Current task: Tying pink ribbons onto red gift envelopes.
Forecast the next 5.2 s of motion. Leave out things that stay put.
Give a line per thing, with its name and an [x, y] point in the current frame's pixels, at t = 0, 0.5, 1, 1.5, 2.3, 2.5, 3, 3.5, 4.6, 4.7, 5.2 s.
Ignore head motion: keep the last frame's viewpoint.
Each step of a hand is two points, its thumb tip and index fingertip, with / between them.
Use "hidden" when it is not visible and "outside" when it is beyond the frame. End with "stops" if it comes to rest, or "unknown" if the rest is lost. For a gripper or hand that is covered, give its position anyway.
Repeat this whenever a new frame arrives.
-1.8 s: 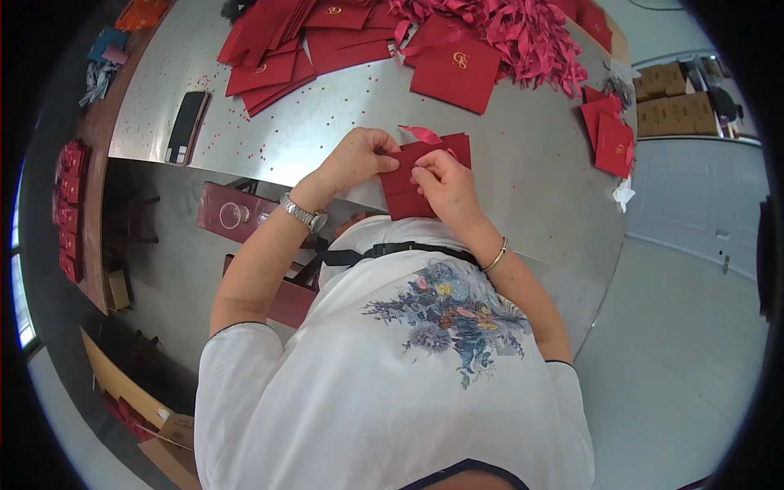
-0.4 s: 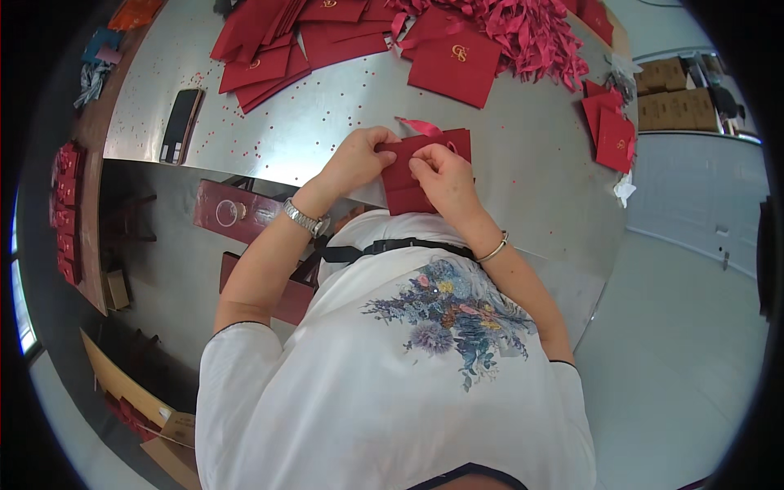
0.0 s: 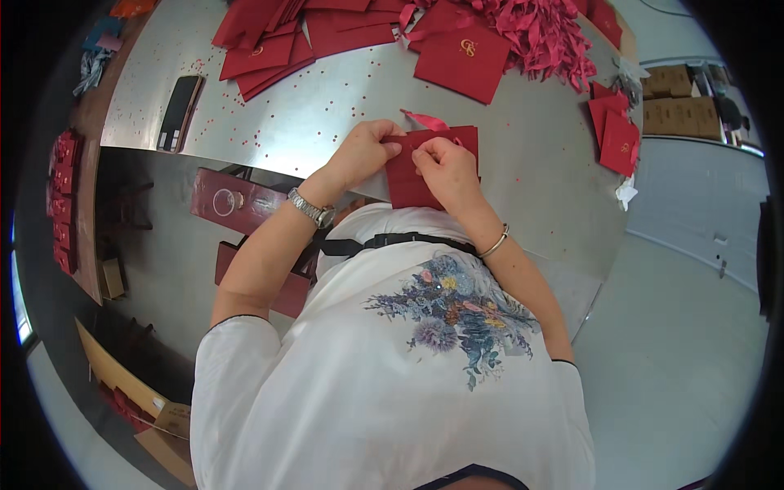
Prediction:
red gift bag with gold logo: [431, 165] [433, 163] [437, 163] [441, 156] [440, 154] [430, 153] [427, 156] [429, 156] [477, 135] [516, 124] [622, 145]
red gift bag with gold logo: [462, 61] [462, 61] [462, 61] [462, 61] [462, 61] [462, 61] [462, 61] [462, 61] [462, 61] [462, 61] [445, 169]
pink ribbon: [430, 122] [435, 117] [438, 120] [433, 117] [412, 117] [413, 118] [404, 113] [420, 121] [470, 95] [499, 80] [639, 153]
left hand: [397, 149]/[403, 143] [403, 145]/[412, 133] [407, 147]/[419, 133] [410, 136]/[417, 131] [387, 96]/[386, 95] [383, 99]/[383, 98] [352, 83]/[355, 75] [400, 107]/[404, 104] [377, 109]/[383, 102] [380, 111]/[387, 104] [438, 128]/[447, 120]
right hand: [415, 152]/[418, 155] [419, 144]/[423, 149] [416, 145]/[418, 154] [411, 150]/[425, 135] [421, 153]/[422, 144] [437, 160]/[452, 130] [446, 177]/[467, 144] [446, 179]/[464, 149] [520, 142]/[527, 121] [538, 138]/[546, 118] [514, 87]/[517, 73]

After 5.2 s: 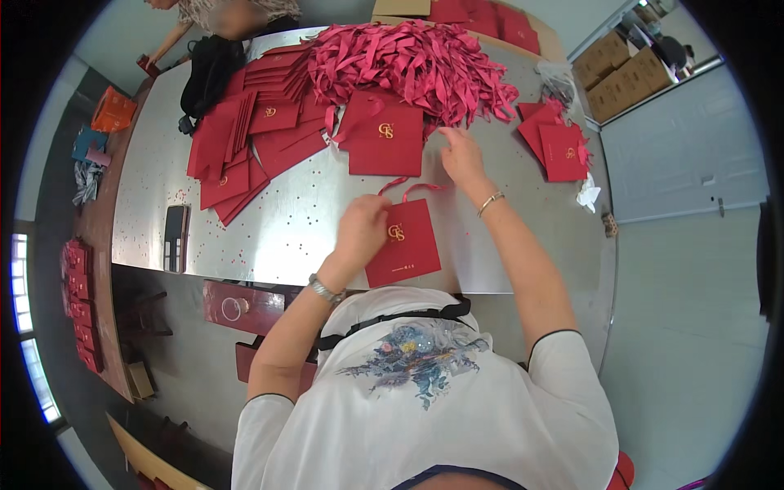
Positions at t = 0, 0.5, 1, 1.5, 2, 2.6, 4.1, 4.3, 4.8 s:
red gift bag with gold logo: [401, 244] [397, 243] [395, 249] [398, 246] [394, 249] [390, 256] [392, 245] [395, 248] [397, 250]
pink ribbon: hidden hidden [432, 147] [453, 251] [448, 215] [447, 215] [390, 209] [396, 213] [402, 216]
left hand: [380, 213]/[385, 203] [394, 220]/[394, 209] [392, 222]/[390, 215] [396, 221]/[396, 212] [393, 224]/[398, 214] [397, 234]/[405, 221] [354, 184]/[355, 187] [361, 206]/[365, 200] [370, 239]/[369, 231]
right hand: [440, 146]/[438, 132] [427, 147]/[424, 136] [435, 172]/[437, 172] [472, 246]/[469, 248] [409, 229]/[414, 224] [409, 228]/[414, 225] [407, 231]/[412, 216] [413, 232]/[418, 218] [419, 234]/[425, 221]

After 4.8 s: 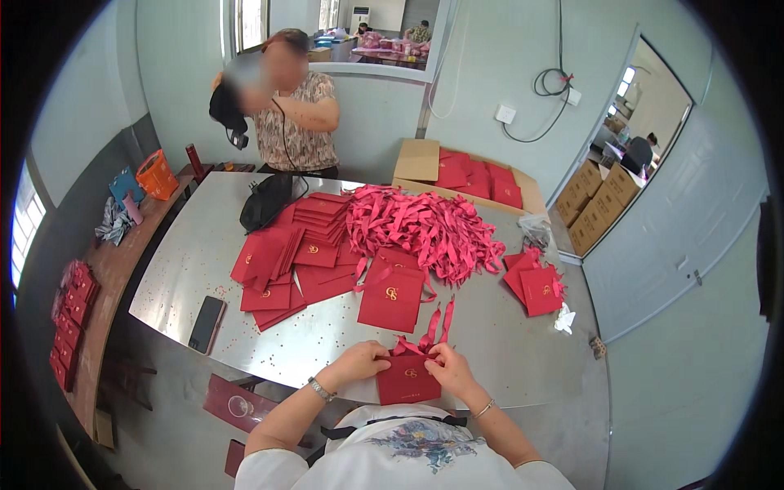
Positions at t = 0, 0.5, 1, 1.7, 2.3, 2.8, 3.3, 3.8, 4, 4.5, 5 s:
pink ribbon: [414, 349] [441, 354] [440, 361] [414, 337] [410, 332] [408, 335] [408, 333] [409, 334] [409, 334] stops
left hand: [387, 365]/[387, 360] [377, 349]/[378, 348] [382, 358]/[382, 356] [386, 362]/[392, 354] [386, 363]/[388, 357] [382, 370]/[386, 365] [380, 361]/[384, 356] stops
right hand: [427, 363]/[432, 353] [474, 377]/[472, 360] [466, 374]/[463, 367] [404, 363]/[405, 359] [402, 359]/[405, 359] [398, 363]/[400, 362] [398, 364]/[401, 360] [395, 359]/[397, 357] [393, 359]/[395, 356] [394, 355]/[396, 353] [396, 356]/[394, 343]

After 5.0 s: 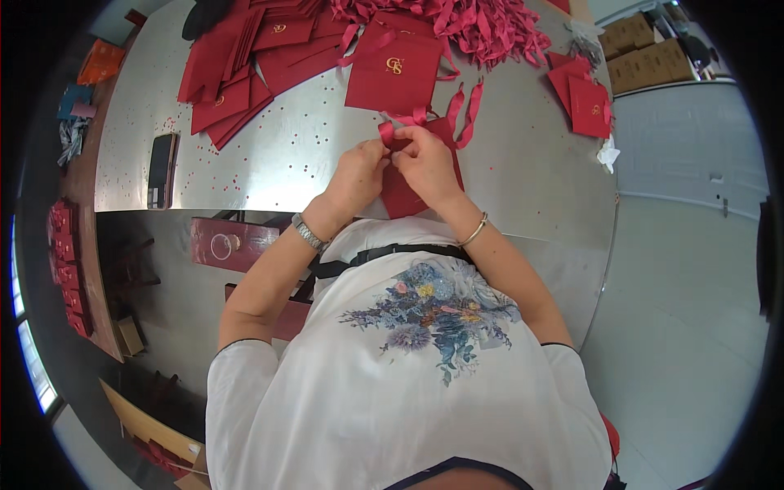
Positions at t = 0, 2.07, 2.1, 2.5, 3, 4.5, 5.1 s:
red gift bag with gold logo: [419, 169] [414, 165] [418, 167] [414, 170] [414, 168] [396, 161] [387, 166]
pink ribbon: [410, 120] [400, 126] [404, 128] [403, 133] [413, 123] [372, 126] [365, 127]
left hand: [385, 161]/[384, 153] [386, 153]/[396, 137] [387, 156]/[396, 141] [385, 153]/[385, 152] [371, 161]/[376, 154] [347, 126]/[349, 120] [356, 107]/[359, 105]
right hand: [400, 153]/[397, 135] [396, 140]/[403, 125] [397, 145]/[404, 129] [385, 164]/[397, 151] [387, 172]/[394, 156] [422, 190]/[426, 161] [419, 193]/[421, 164]

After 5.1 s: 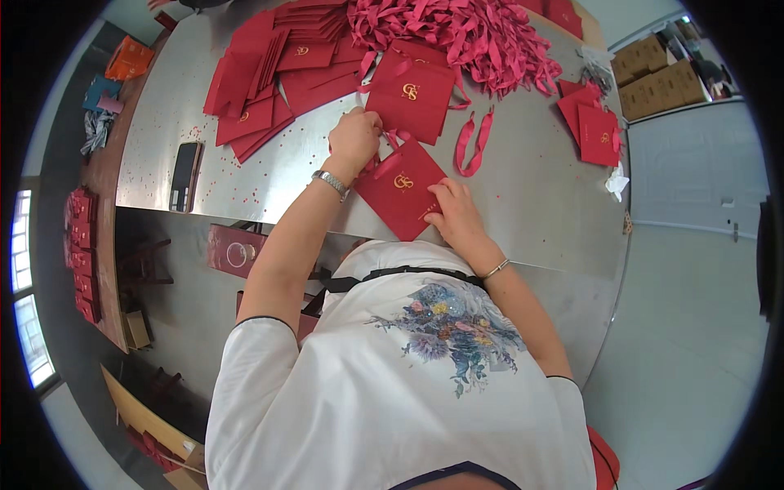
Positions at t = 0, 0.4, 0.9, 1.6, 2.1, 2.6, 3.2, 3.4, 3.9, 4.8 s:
red gift bag with gold logo: [403, 189] [410, 188] [431, 183] [571, 116] stops
red gift bag with gold logo: [409, 99] [409, 99] [409, 99] [409, 97] [418, 147] [417, 182] [418, 201] [416, 201] [414, 200] [408, 202]
pink ribbon: [385, 149] [383, 152] [407, 132] [591, 149] stops
pink ribbon: [472, 145] [472, 145] [472, 145] [472, 145] [482, 164] [490, 149] [485, 156] [484, 156] [481, 162] [414, 166]
left hand: [376, 130]/[379, 129] [382, 170]/[372, 156] [391, 165]/[399, 148] [390, 128]/[388, 104] [404, 153]/[400, 131] [411, 163]/[412, 144] [417, 179]/[421, 164] [417, 179]/[421, 164] [416, 172]/[423, 163] [366, 137]/[372, 137]
right hand: [431, 217]/[434, 190] [432, 216]/[438, 189] [481, 189]/[481, 181] [528, 140]/[543, 133] [474, 129]/[479, 128] [443, 170]/[445, 167] [436, 173]/[441, 174] [434, 174]/[440, 176] [429, 174]/[434, 173] [431, 189]/[430, 164]

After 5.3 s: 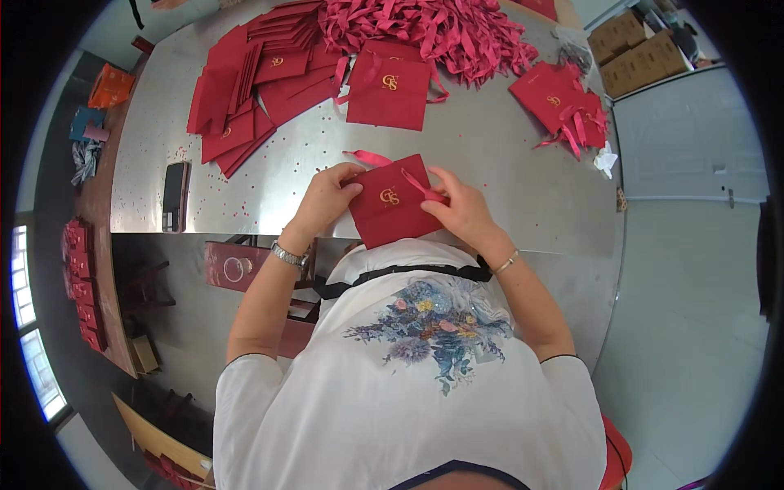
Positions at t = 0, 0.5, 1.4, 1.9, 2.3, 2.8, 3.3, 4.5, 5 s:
pink ribbon: [413, 180] [446, 183] [364, 163] stops
left hand: [359, 186]/[363, 170] [349, 187]/[353, 176] [348, 196]/[352, 187] [352, 197]/[357, 189] [350, 196]/[353, 186] [350, 197]/[354, 185] [349, 196]/[352, 184] [345, 185]/[353, 184] [346, 198]/[350, 199]
right hand: [427, 203]/[431, 167] [485, 207]/[485, 200] [370, 200]/[376, 194] [367, 195]/[371, 190] [366, 197]/[371, 197] [366, 198]/[372, 199] [365, 197]/[370, 198] [354, 205]/[363, 182] [356, 209]/[361, 188]

